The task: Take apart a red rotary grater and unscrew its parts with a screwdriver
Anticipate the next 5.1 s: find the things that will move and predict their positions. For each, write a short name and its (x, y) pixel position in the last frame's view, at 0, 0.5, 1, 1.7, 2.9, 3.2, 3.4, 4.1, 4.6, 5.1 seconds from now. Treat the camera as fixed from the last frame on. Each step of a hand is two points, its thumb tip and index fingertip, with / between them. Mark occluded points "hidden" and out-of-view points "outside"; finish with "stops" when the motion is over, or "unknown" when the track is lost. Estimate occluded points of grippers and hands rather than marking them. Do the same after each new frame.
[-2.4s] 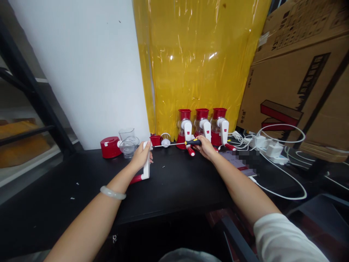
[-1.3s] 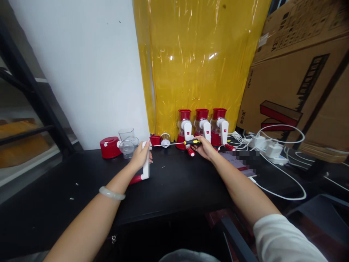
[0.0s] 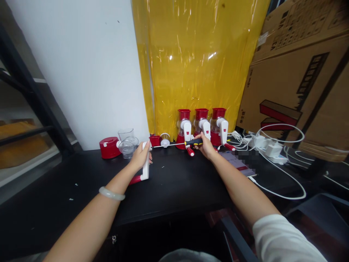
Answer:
right hand: (200, 131)/(196, 139) (194, 136)/(196, 139) (196, 134)/(195, 141) (196, 134)/(196, 140) (194, 136)/(196, 140) (196, 135)/(196, 140) (197, 133)/(196, 141) (197, 137)/(197, 139) (194, 136)/(195, 141) (196, 134)/(196, 140)

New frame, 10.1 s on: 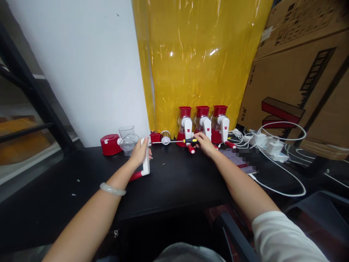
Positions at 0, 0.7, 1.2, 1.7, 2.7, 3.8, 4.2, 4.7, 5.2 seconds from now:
left hand: (149, 136)/(149, 143) (149, 137)/(149, 143) (149, 137)/(149, 143) (149, 136)/(149, 143) (150, 137)/(150, 144) (154, 139)/(153, 146) (154, 140)/(153, 147) (155, 140)/(153, 146) (161, 158)/(157, 148)
right hand: (193, 135)/(195, 138) (194, 133)/(196, 137) (195, 134)/(196, 135) (194, 134)/(195, 137) (196, 136)/(196, 135) (198, 132)/(198, 135) stops

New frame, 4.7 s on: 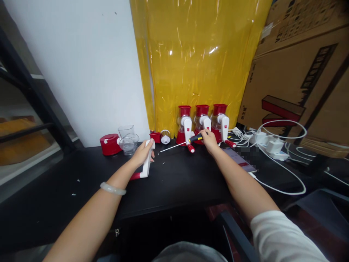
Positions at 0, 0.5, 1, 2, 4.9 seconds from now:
white crank handle with red grip: (147, 165) (148, 167) (147, 169) (144, 170) (143, 173)
black and yellow screwdriver: (187, 142) (188, 142) (187, 140) (171, 157) (171, 165)
left hand: (155, 139)/(153, 146) (161, 157)/(157, 148) (159, 159)/(156, 152) (154, 160)/(150, 157) unknown
right hand: (200, 132)/(199, 134) (200, 132)/(199, 135) (196, 133)/(197, 135) (176, 162)/(175, 158) unknown

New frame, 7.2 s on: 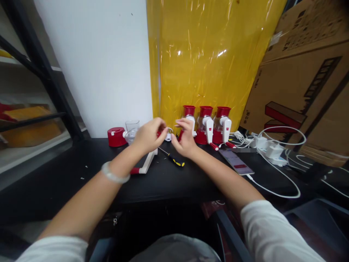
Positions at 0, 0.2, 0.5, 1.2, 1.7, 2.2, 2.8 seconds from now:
white crank handle with red grip: (147, 164) (147, 164) (147, 164) (148, 163) (152, 150) (159, 141) (160, 143)
left hand: (166, 135)/(165, 135) (162, 141)/(160, 144) (159, 144)/(158, 146) (161, 157)/(151, 157) (160, 145)/(159, 140) (164, 144)/(167, 136) (166, 146)/(168, 141)
right hand: (170, 138)/(169, 129) (169, 146)/(168, 144) (170, 150)/(169, 151) (170, 151)/(170, 152) (170, 145)/(169, 146) (166, 146)/(168, 151) (170, 144)/(165, 147)

